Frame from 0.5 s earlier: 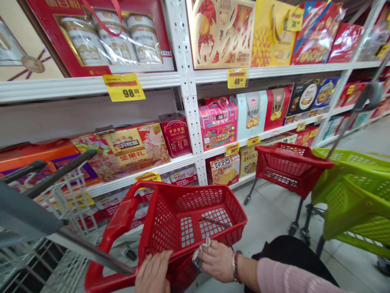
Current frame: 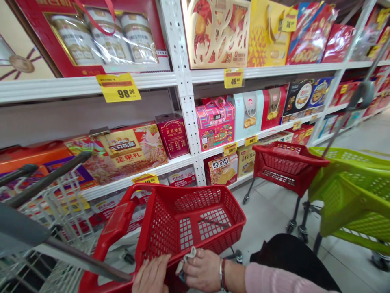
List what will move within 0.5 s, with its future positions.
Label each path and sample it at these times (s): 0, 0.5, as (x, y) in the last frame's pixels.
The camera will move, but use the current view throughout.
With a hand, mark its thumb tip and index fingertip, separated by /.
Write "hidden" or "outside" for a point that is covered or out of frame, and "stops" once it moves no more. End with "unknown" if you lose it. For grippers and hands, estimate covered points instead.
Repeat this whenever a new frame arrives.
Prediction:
right hand: (187, 283)/(188, 278) (179, 285)/(177, 277)

